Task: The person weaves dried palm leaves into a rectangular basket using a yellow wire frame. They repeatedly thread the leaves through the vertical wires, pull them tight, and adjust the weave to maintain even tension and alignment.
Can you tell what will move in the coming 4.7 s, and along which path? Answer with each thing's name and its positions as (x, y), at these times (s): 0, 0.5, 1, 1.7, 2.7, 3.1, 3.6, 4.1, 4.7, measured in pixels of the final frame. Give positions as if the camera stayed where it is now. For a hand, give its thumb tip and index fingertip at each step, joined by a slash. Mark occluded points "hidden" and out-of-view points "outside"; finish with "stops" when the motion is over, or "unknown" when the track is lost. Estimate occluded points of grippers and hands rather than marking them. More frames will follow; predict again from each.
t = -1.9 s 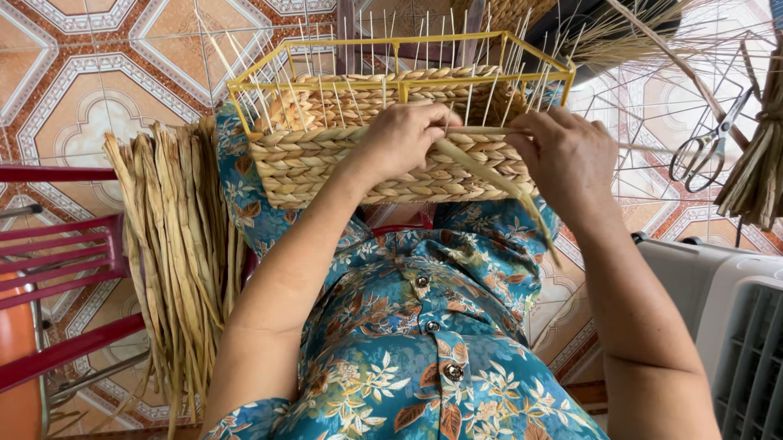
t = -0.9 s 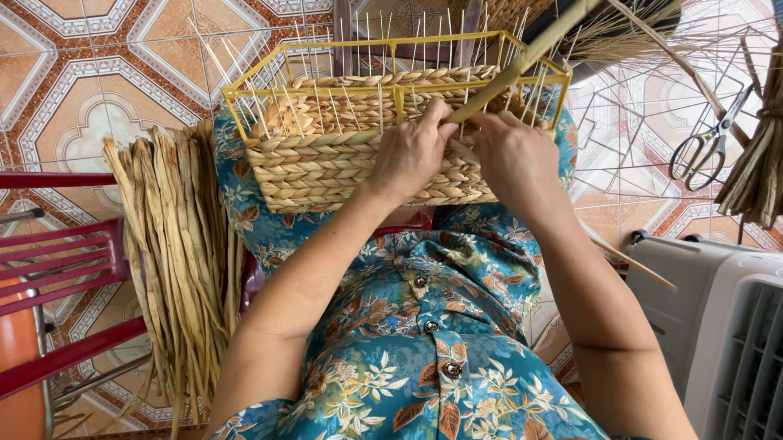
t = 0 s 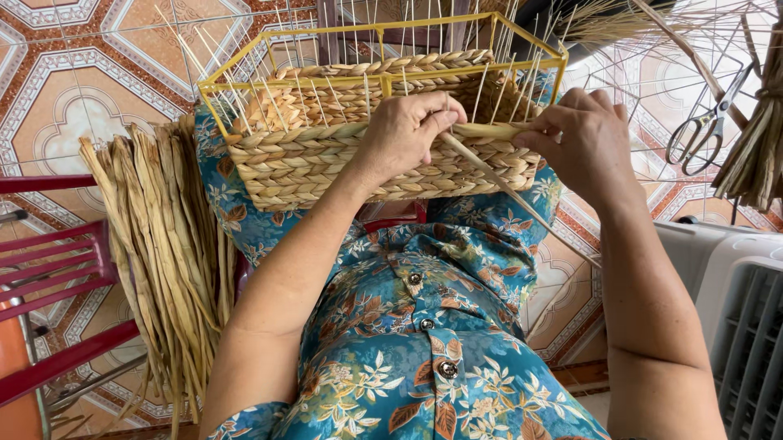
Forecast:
woven basket with yellow wire frame: (382, 120) (385, 119) (382, 120) (385, 117) (398, 129) (395, 130) (371, 127) (371, 127) (377, 123)
long dried palm leaf strip: hidden hidden hidden hidden (133, 274) (125, 279) (224, 190) (565, 208) (708, 206)
left hand: (451, 118)/(458, 117) (456, 136)/(463, 110) (447, 121)/(456, 115) (478, 101)/(484, 110) (145, 220)/(135, 221) (114, 221)/(111, 218) (225, 200)/(242, 203) (436, 249)/(437, 228) (469, 130)/(466, 123)
right hand: (514, 140)/(533, 128) (495, 168)/(505, 160) (476, 123)/(480, 110) (528, 131)/(548, 127) (534, 162)/(532, 161) (491, 162)/(491, 167) (405, 173)/(391, 149) (776, 171)/(770, 169) (599, 158)/(599, 132)

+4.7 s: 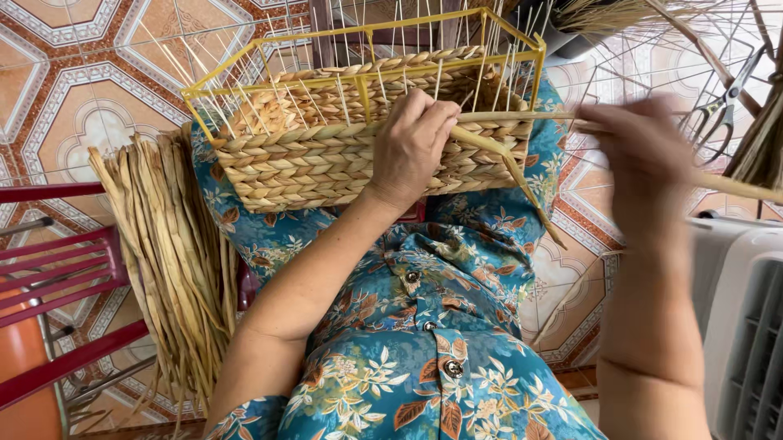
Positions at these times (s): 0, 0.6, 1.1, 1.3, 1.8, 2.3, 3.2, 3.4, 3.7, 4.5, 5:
long dried palm leaf strip: (700, 180) (614, 152) (621, 158) (615, 147) (624, 167) (634, 166) (633, 171) (638, 170) (637, 168) (546, 95) (515, 122)
left hand: (457, 119)/(454, 112) (437, 134)/(432, 131) (442, 124)/(436, 124) (445, 108)/(434, 103) (449, 118)/(456, 120) (455, 111)/(459, 111) (450, 109)/(456, 114) (456, 112)/(448, 117) (454, 115)/(456, 113) (472, 107)/(463, 112) (475, 103)/(479, 114)
right hand: (588, 138)/(586, 111) (456, 117)/(458, 100) (449, 121)/(463, 115) (473, 133)/(490, 127) (483, 162)/(497, 147) (493, 97)/(504, 99) (479, 100)/(485, 102) (523, 92)/(532, 93) (480, 98)/(477, 79) (505, 126)/(515, 97) (525, 150)/(535, 134)

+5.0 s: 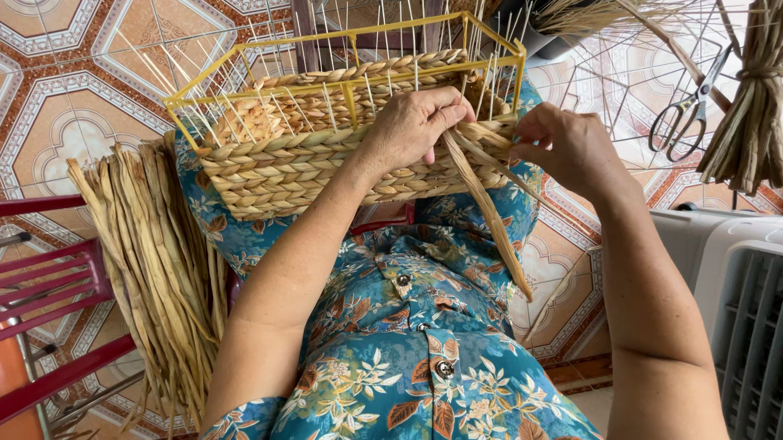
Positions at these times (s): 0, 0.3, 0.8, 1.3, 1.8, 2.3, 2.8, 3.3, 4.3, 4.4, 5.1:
long dried palm leaf strip: (504, 127) (501, 129) (566, 230) (549, 72) (535, 101) (553, 125) (547, 136) (548, 142) (510, 168) (504, 170) (525, 175)
left hand: (463, 110)/(468, 120) (441, 109)/(444, 105) (476, 122)/(471, 122) (464, 118)/(462, 109) (473, 112)/(471, 115) (452, 98)/(449, 93) (483, 101)/(474, 98) (495, 124)/(490, 120) (480, 108)/(476, 98) (479, 103)/(473, 100) (481, 101)/(493, 91)
right hand: (515, 154)/(524, 138) (533, 127)/(548, 121) (527, 122)/(530, 119) (485, 110)/(487, 103) (516, 120)/(529, 90) (537, 126)/(556, 116) (495, 176)/(514, 161) (556, 100)/(555, 89) (493, 114)/(491, 109) (489, 120)/(491, 112) (543, 114)/(557, 108)

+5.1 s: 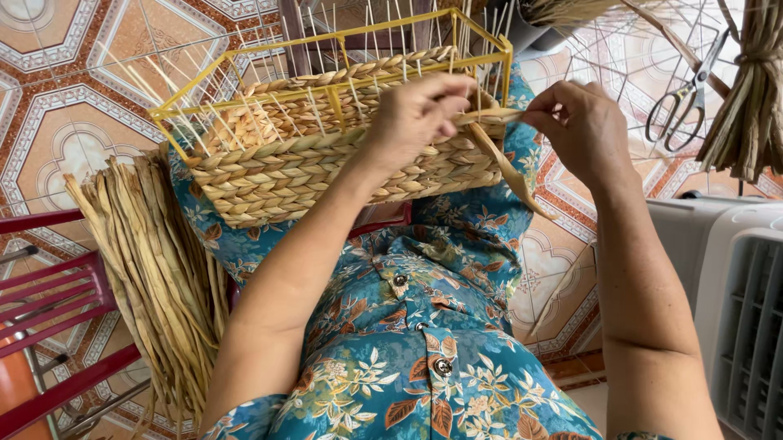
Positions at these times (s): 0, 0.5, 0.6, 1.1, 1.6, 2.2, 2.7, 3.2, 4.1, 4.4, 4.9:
woven basket with yellow wire frame: (338, 125) (334, 130) (335, 129) (335, 133) (339, 132) (343, 130) (341, 129) (340, 130) (337, 127) (344, 129) (391, 134)
long dried palm leaf strip: (511, 174) (544, 118) (658, 96) (518, 22) (465, 54) (461, 59) (610, 89) (596, 112) (662, 129) (661, 115) (609, 136)
left hand: (463, 103)/(475, 92) (489, 134)/(488, 102) (501, 110)/(490, 106) (486, 122)/(478, 119) (490, 102)/(491, 104) (400, 85)/(412, 75) (398, 130)/(408, 124) (478, 134)/(498, 111) (502, 107)/(499, 96) (517, 91)/(508, 74) (431, 98)/(400, 102)
right hand: (528, 112)/(542, 105) (528, 125)/(528, 108) (538, 103)/(554, 96) (484, 90)/(506, 69) (514, 94)/(517, 75) (560, 86)/(548, 90) (590, 103)/(577, 104) (628, 102)/(603, 110) (528, 90)/(523, 84) (520, 77)/(522, 70) (601, 135)/(576, 105)

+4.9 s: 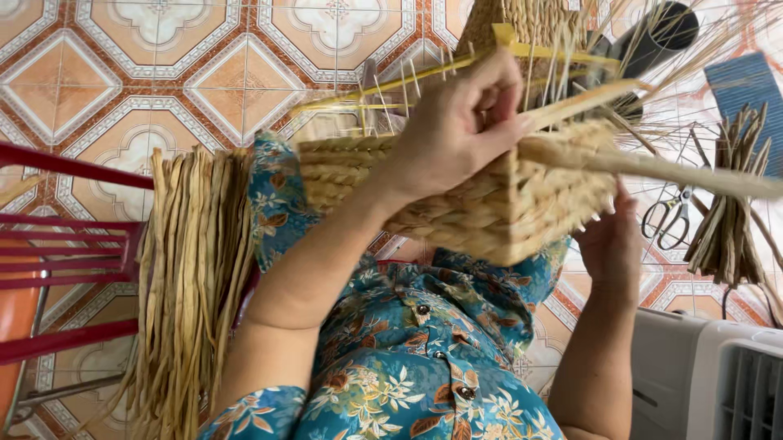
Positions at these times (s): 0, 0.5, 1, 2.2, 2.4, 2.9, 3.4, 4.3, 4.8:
woven basket with yellow wire frame: (455, 156) (430, 192) (423, 194) (413, 186) stops
long dried palm leaf strip: (655, 169) (447, 359) (478, 363) (478, 361) (485, 353) (478, 364) (436, 382) (495, 140) (498, 193)
left hand: (517, 121)/(495, 117) (339, 219)/(339, 187) (343, 214)/(342, 207) (353, 217)/(356, 194) (371, 218)/(367, 204) (363, 213)/(362, 207) (344, 199)/(342, 194) (364, 208)/(354, 201) (375, 206)/(370, 202)
right hand: (623, 201)/(602, 177) (503, 249)/(521, 218) (423, 266)/(411, 254) (399, 235)/(401, 211) (399, 216)/(405, 208) (382, 214)/(389, 214) (378, 317)/(364, 292) (404, 221)/(393, 207) (382, 232)/(382, 228)

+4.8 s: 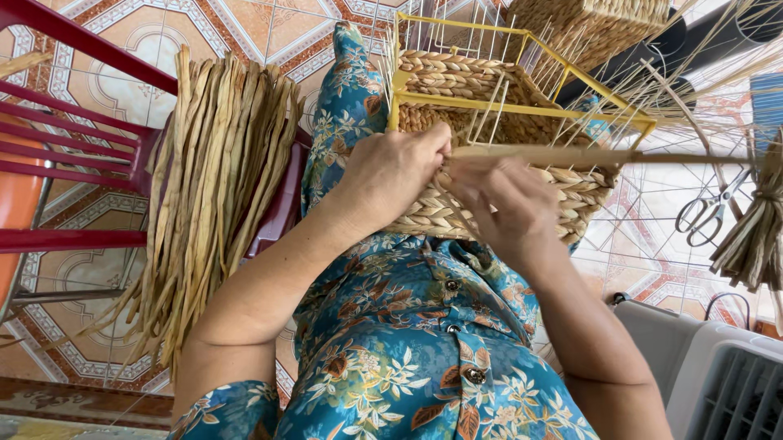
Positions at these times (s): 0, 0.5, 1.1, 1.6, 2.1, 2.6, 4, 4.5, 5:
long dried palm leaf strip: (599, 156) (501, 177) (509, 177) (570, 205) (590, 223) (501, 251) (556, 273) (608, 174) (568, 182)
left hand: (445, 154)/(440, 149) (436, 150)/(446, 149) (412, 99)/(394, 76) (454, 146)/(450, 143) (455, 162)/(452, 155) (463, 158)/(469, 158) (473, 173)/(481, 157) (470, 165)/(474, 152) (486, 158)/(489, 159)
right hand: (458, 181)/(463, 175) (500, 184)/(526, 182) (522, 184)/(539, 176) (461, 200)/(473, 195) (490, 169)/(492, 154) (493, 181)/(527, 154) (505, 157)/(510, 162) (499, 166)/(502, 127) (532, 188)/(561, 159)

